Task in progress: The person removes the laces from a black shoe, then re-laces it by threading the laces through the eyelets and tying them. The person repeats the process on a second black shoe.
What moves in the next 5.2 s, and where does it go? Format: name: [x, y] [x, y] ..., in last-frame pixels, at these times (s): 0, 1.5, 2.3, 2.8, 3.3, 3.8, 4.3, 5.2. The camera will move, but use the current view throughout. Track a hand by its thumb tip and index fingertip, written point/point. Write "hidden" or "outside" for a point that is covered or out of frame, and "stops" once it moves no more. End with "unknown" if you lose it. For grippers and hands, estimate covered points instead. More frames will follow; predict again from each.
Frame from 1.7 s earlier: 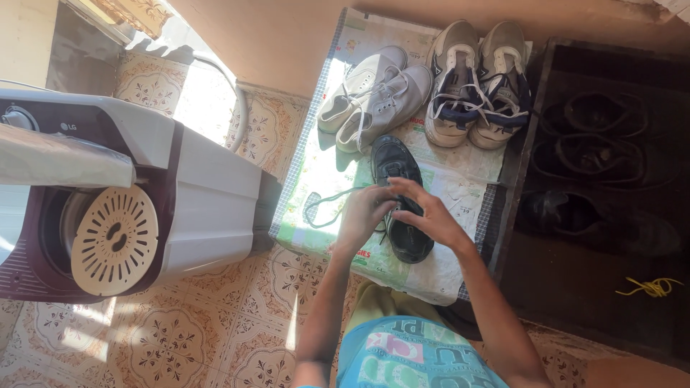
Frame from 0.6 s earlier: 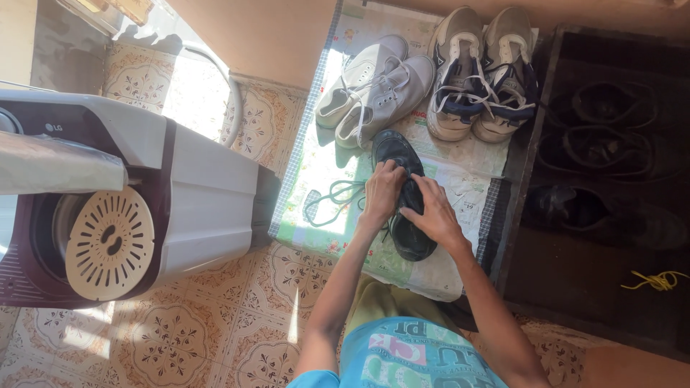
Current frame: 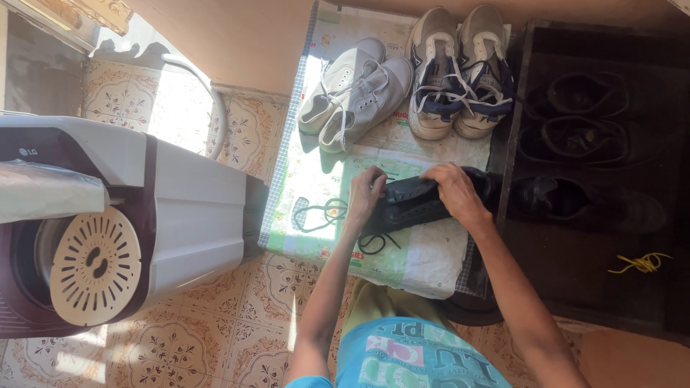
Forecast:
black shoe: [423, 200] [430, 185] [430, 185] [430, 185] [430, 185] [430, 185] [430, 185] [420, 191]
black shoelace: [345, 223] [340, 207] [337, 210] [379, 198] [356, 194] [336, 190] [330, 190] [337, 188]
left hand: [384, 176]/[384, 176] [398, 206]/[392, 194] [396, 197]/[398, 181] [409, 229]/[409, 207] [407, 219]/[404, 198] [383, 208]/[374, 185] [378, 210]/[376, 183] [394, 216]/[393, 212]
right hand: [438, 182]/[422, 172] [436, 188]/[432, 186] [379, 228]/[384, 211] [419, 216]/[414, 218] [432, 217]/[427, 217] [438, 216]/[433, 217] [426, 206]/[414, 200] [428, 210]/[428, 188]

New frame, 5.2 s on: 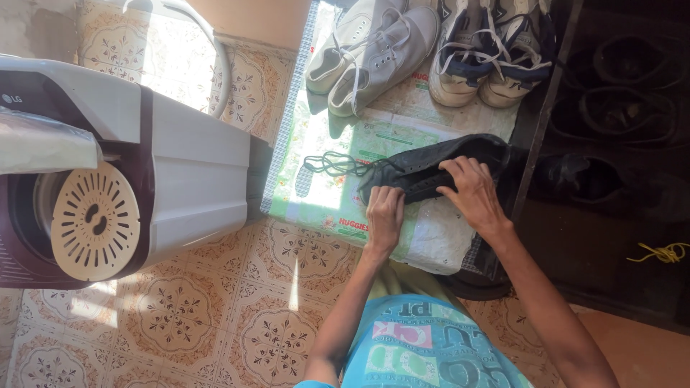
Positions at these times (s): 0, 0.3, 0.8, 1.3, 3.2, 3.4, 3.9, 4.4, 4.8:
black shoe: [433, 170] [428, 175] [422, 176] [421, 174] [421, 176] [422, 177] [422, 176] [430, 176] [423, 177]
black shoelace: [345, 164] [339, 162] [344, 150] [355, 147] [475, 171] [420, 175] [403, 144] [453, 157] [439, 167]
left hand: [403, 196]/[403, 192] [396, 195]/[396, 191] [390, 189]/[389, 186] [392, 182]/[391, 178] [361, 157]/[362, 153] [323, 138]/[324, 138] [377, 165]/[386, 146] [369, 159]/[381, 140] [411, 183]/[413, 153]
right hand: [439, 191]/[441, 168] [417, 195]/[421, 180] [408, 191]/[410, 182] [402, 180]/[394, 172] outside unknown

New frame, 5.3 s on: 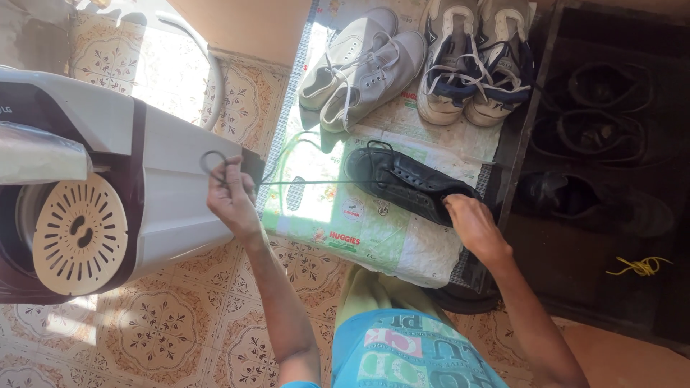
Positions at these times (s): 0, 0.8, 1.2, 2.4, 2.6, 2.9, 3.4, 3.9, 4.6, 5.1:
black shoe: [412, 185] [421, 183] [419, 191] [425, 183] [423, 183] [412, 183] [417, 183] [419, 177] [416, 185] [414, 184]
black shoelace: [302, 181] [439, 166] [322, 200] [343, 191] [328, 188] [337, 180] [336, 184] [344, 178] [341, 184] [341, 185]
left hand: [230, 166]/[239, 161] [359, 164]/[368, 139] [373, 167]/[371, 151] [419, 183]/[421, 179] [395, 179]/[391, 161] [328, 181]/[320, 159] [324, 157]/[324, 156] [392, 190]/[393, 184] [390, 195]/[399, 172] [389, 202]/[405, 167]
right hand: [445, 202]/[445, 194] [621, 177]/[609, 183] [545, 192]/[535, 207] [619, 198]/[611, 207] [567, 122]/[552, 128] [416, 155]/[417, 133] [414, 215]/[421, 190] [422, 188]/[406, 184] [407, 193]/[398, 186] [407, 191]/[401, 187]

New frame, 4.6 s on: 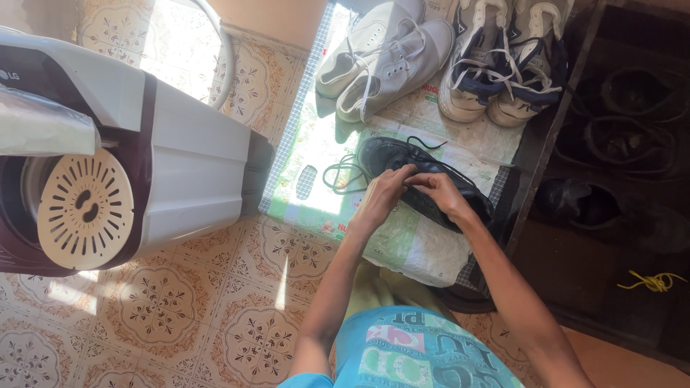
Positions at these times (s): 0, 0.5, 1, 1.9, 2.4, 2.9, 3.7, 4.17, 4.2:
black shoelace: [349, 175] [349, 175] [350, 177] [427, 157] [457, 167] [502, 170] [445, 146] [450, 155] [450, 155]
left hand: [401, 190]/[412, 167] [399, 197]/[419, 162] [405, 189]/[412, 153] [412, 182]/[411, 175] [383, 151]/[381, 144] [388, 165]/[387, 141] [391, 191]/[409, 163] [403, 181]/[412, 173] [403, 181]/[412, 173]
right hand: [416, 188]/[407, 181] [415, 186]/[410, 181] [413, 185]/[409, 179] [436, 192]/[424, 176] [508, 156]/[496, 166] outside [468, 143]/[471, 120] [423, 195]/[426, 176] [423, 194]/[426, 176]

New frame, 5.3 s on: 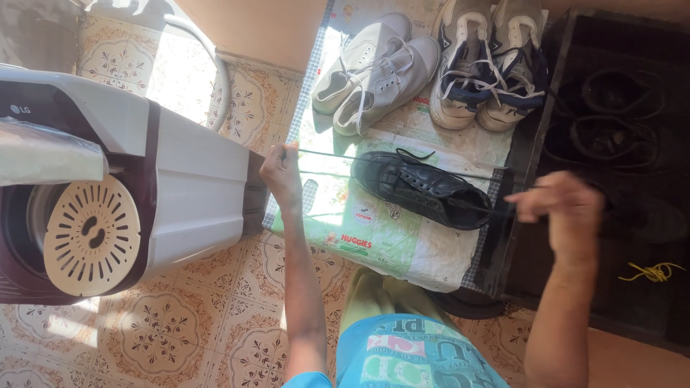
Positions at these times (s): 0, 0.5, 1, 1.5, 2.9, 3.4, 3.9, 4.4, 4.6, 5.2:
black shoe: [422, 190] [422, 190] [422, 190] [422, 190] [403, 193] stops
black shoelace: [399, 164] [351, 169] [353, 172] [342, 170] [330, 189] [334, 189] [375, 172] [437, 142] [450, 156] [319, 154]
left hand: [294, 143]/[292, 158] [424, 200]/[427, 178] [387, 193]/[388, 184] [396, 213]/[400, 192] [396, 179]/[396, 173] [405, 178]/[399, 168] [349, 136]/[365, 139] [289, 159]/[306, 162] [306, 158]/[319, 156] [249, 164]/[253, 158]
right hand: [559, 187]/[540, 197] [428, 190]/[431, 190] [401, 209]/[394, 185] [417, 197]/[393, 181] [412, 176]/[411, 170] [412, 171]/[412, 169] [409, 179]/[408, 148] [529, 98]/[510, 110] [579, 132]/[548, 127] [423, 171]/[420, 159]

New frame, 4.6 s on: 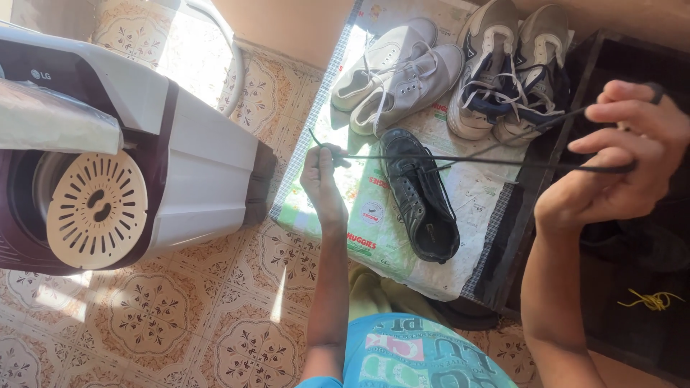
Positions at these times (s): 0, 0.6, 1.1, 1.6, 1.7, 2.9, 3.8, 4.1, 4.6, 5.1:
black shoe: [418, 195] [418, 195] [414, 193] [417, 196] [417, 198] [424, 192] [412, 195] [420, 190] [418, 189] [424, 176]
black shoelace: [474, 160] [336, 148] [352, 153] [353, 154] [354, 153] [334, 202] [396, 172] [401, 168] [403, 161] [377, 149]
left hand: [324, 150]/[337, 150] [265, 152]/[268, 146] [395, 181]/[394, 177] [403, 186]/[401, 185] [402, 188]/[401, 184] [195, 287]/[213, 267] [377, 154]/[378, 167] [382, 152]/[382, 156] [386, 130]/[384, 128] [336, 133]/[338, 130]
right hand: [623, 141]/[584, 136] [437, 175]/[435, 162] [415, 193]/[415, 184] [413, 194]/[411, 179] [411, 192]/[409, 178] [416, 178]/[419, 150] [416, 132]/[416, 146] [423, 123]/[422, 119] [418, 103]/[419, 92] [424, 154]/[419, 136]

